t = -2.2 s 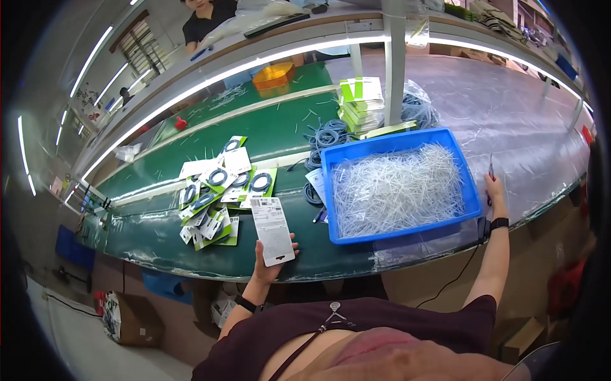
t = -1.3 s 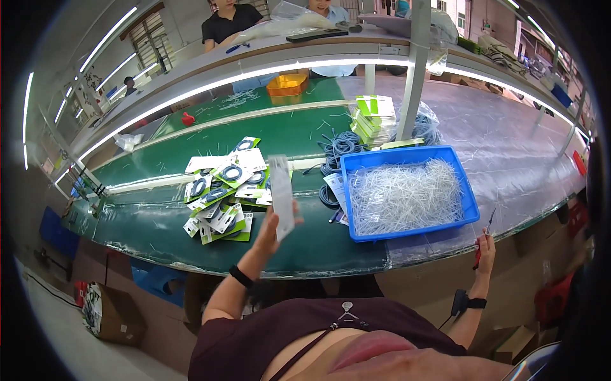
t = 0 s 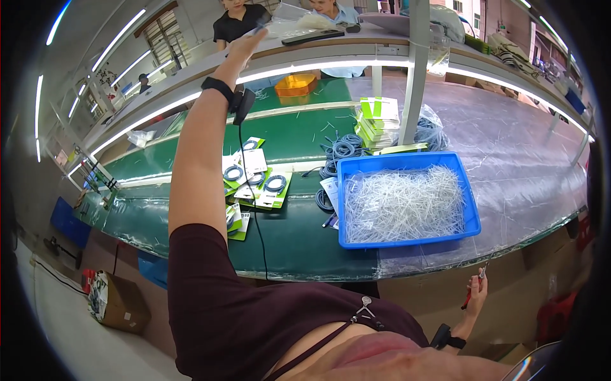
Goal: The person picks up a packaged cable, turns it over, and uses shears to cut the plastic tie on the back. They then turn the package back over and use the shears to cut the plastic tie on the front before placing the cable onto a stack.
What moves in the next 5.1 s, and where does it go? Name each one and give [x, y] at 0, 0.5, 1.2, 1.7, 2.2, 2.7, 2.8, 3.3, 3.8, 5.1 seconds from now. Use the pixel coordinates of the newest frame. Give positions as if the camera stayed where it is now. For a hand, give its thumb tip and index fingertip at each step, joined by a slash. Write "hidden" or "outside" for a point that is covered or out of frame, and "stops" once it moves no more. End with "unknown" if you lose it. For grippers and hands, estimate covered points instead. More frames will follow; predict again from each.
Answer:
red-handled metal shears: [475, 284] [433, 267] [348, 248] [375, 248] [377, 244] [379, 245] [379, 246] [388, 246] [402, 223] [432, 238]
blue cable on green-white card: [258, 31] [238, 148] [332, 227] [345, 247] [345, 221] [343, 221] [343, 221] [343, 229] [366, 235] hidden
left hand: [266, 32]/[257, 42] [213, 174]/[246, 146] [331, 254]/[302, 212] [330, 253]/[348, 236] [341, 243]/[344, 225] [340, 245]/[343, 229] [339, 245]/[343, 227] [342, 239]/[349, 220] [358, 252]/[364, 232] [203, 266]/[189, 256]
right hand: [476, 277]/[480, 268] [430, 273]/[438, 245] [341, 263]/[341, 232] [367, 265]/[364, 238] [378, 264]/[393, 236] [381, 266]/[393, 238] [383, 267]/[394, 238] [395, 262]/[404, 238] [386, 232]/[399, 219] [437, 240]/[426, 219]

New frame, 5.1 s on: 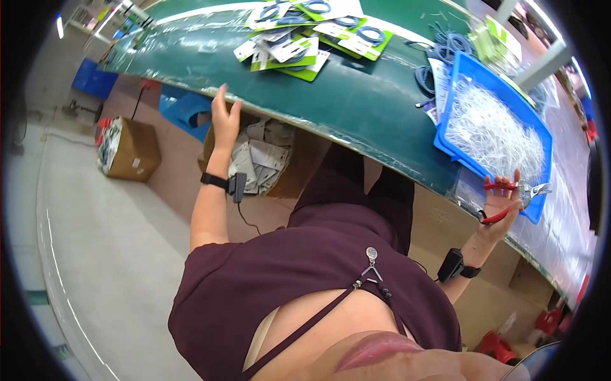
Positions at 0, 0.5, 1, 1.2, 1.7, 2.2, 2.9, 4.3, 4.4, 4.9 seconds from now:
red-handled metal shears: [514, 196] [496, 229] [483, 152] [489, 154] [494, 156] [495, 166] [507, 158] [499, 168] [505, 171] [528, 190]
blue cable on green-white card: [367, 40] [368, 36] [448, 77] [470, 99] [480, 110] [485, 123] [482, 125] [490, 134] [492, 131] [494, 150]
left hand: [241, 104]/[226, 89] [359, 47]/[365, 28] [413, 57]/[434, 64] [441, 81]/[459, 88] [462, 105]/[473, 106] [479, 129]/[485, 122] [473, 132]/[479, 124] [480, 153]/[491, 137] [479, 152]/[491, 134] [475, 146]/[491, 125]
right hand: [520, 203]/[515, 173] [502, 239]/[499, 206] [475, 169]/[503, 154] [480, 171]/[508, 155] [486, 175]/[508, 159] [489, 182]/[501, 183] [504, 173]/[517, 175] [493, 178]/[500, 179] [495, 178]/[500, 179] [515, 180]/[514, 163]

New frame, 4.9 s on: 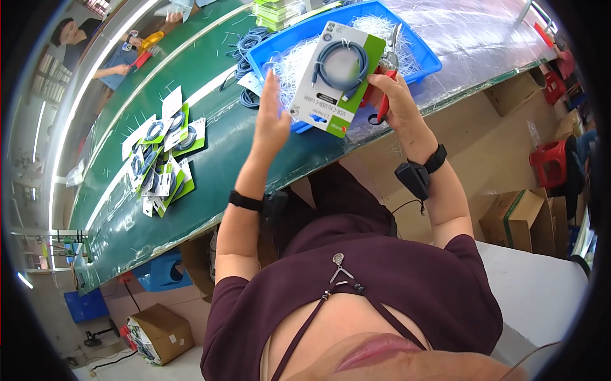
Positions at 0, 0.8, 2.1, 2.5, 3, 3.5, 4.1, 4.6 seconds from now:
red-handled metal shears: [389, 65] [354, 91] [387, 50] [383, 57] [374, 77] [315, 104] [357, 97] [360, 97]
blue cable on green-white card: [338, 78] [319, 90] [219, 172] [220, 269] hidden hidden hidden hidden
blue cable on green-white card: hidden hidden hidden [157, 184] [157, 184] [242, 114] [305, 100] [310, 102]
left hand: [307, 104]/[306, 71] [320, 112]/[304, 79] [211, 192]/[202, 180] [184, 275]/[173, 277] [168, 199]/[161, 186] [251, 148]/[246, 127] [309, 132]/[308, 114] [313, 132]/[315, 114]
right hand: [368, 76]/[355, 66] [355, 107]/[370, 79] [372, 55]/[377, 45] [368, 57]/[367, 48] [361, 80]/[357, 65] [329, 119]/[325, 88] [368, 111]/[369, 83] [372, 109]/[374, 83]

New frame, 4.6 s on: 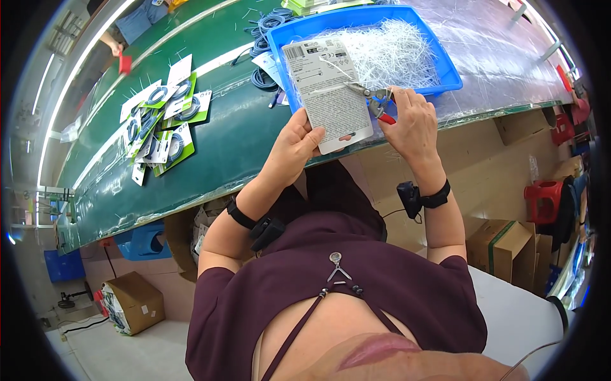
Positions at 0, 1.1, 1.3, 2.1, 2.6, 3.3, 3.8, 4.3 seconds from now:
red-handled metal shears: [377, 99] [393, 89] [400, 90] [382, 116] [391, 152] [372, 90] [374, 91] [383, 91]
blue cable on green-white card: [327, 95] [355, 108] [350, 101] [360, 89] [354, 87] [336, 79] [336, 77] [335, 67]
left hand: [324, 126]/[328, 108] [336, 141]/[347, 121] [336, 134]/[344, 116] [354, 134]/[352, 107] [339, 90]/[340, 76] [337, 99]/[326, 76] [337, 96]/[326, 76] [328, 100]/[322, 72]
right hand: [387, 114]/[394, 89] [401, 97]/[410, 81] [402, 101]/[414, 91] [383, 127]/[397, 116] [371, 123]/[374, 124] [374, 103]/[394, 93] [382, 105]/[398, 94] [392, 104]/[409, 93]

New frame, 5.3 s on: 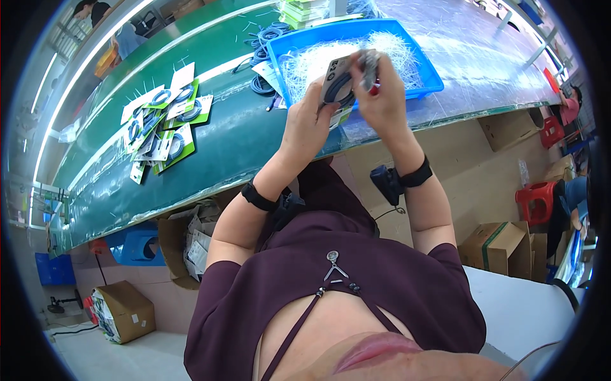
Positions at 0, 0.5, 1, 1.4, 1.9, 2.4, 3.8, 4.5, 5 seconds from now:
red-handled metal shears: [369, 72] [359, 57] [291, 83] [385, 44] [387, 87] [388, 87] [362, 103] [367, 94] [366, 96]
blue cable on green-white card: [340, 86] [227, 135] [261, 121] [179, 239] hidden hidden hidden hidden hidden
blue cable on green-white card: [175, 147] [175, 147] [175, 147] [175, 147] [175, 147] [186, 140] hidden [330, 91] [338, 99]
left hand: [334, 106]/[330, 79] [224, 152]/[209, 133] [261, 137]/[246, 115] [182, 249]/[160, 238] [173, 179]/[170, 163] [193, 158]/[191, 149] unknown
right hand: [349, 68]/[356, 56] [341, 63]/[338, 59] [271, 95]/[274, 81] [372, 51]/[387, 42] [369, 92]/[371, 73] [390, 85]/[374, 78] [365, 119]/[375, 94] [375, 108]/[381, 86] [372, 112]/[377, 93]

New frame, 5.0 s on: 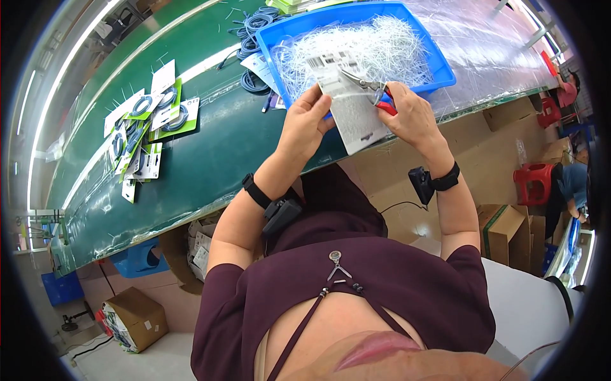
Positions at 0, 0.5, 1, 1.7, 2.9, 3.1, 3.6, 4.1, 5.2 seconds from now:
red-handled metal shears: [376, 92] [375, 105] [379, 106] [397, 89] [394, 64] [395, 82] [365, 57] [403, 53] [416, 108]
blue cable on green-white card: [347, 100] [345, 86] [353, 91] [352, 95] [350, 87] [358, 114] [287, 123] [182, 281] hidden
blue cable on green-white card: [179, 118] [179, 118] [179, 118] [179, 118] [179, 118] [179, 118] [179, 118] [179, 118] [165, 118]
left hand: [327, 94]/[331, 80] [331, 87]/[335, 71] [335, 89]/[338, 73] [330, 92]/[320, 69] [338, 119]/[331, 87] [348, 131]/[345, 100] [286, 142]/[272, 117] [184, 281]/[176, 282] [165, 123]/[163, 112]
right hand: [383, 111]/[389, 89] [385, 123]/[389, 97] [386, 124]/[392, 100] [375, 111]/[377, 90] [381, 91]/[394, 71] [379, 89]/[390, 78] [355, 68]/[373, 51] [413, 48]/[387, 35] [425, 110]/[403, 92]

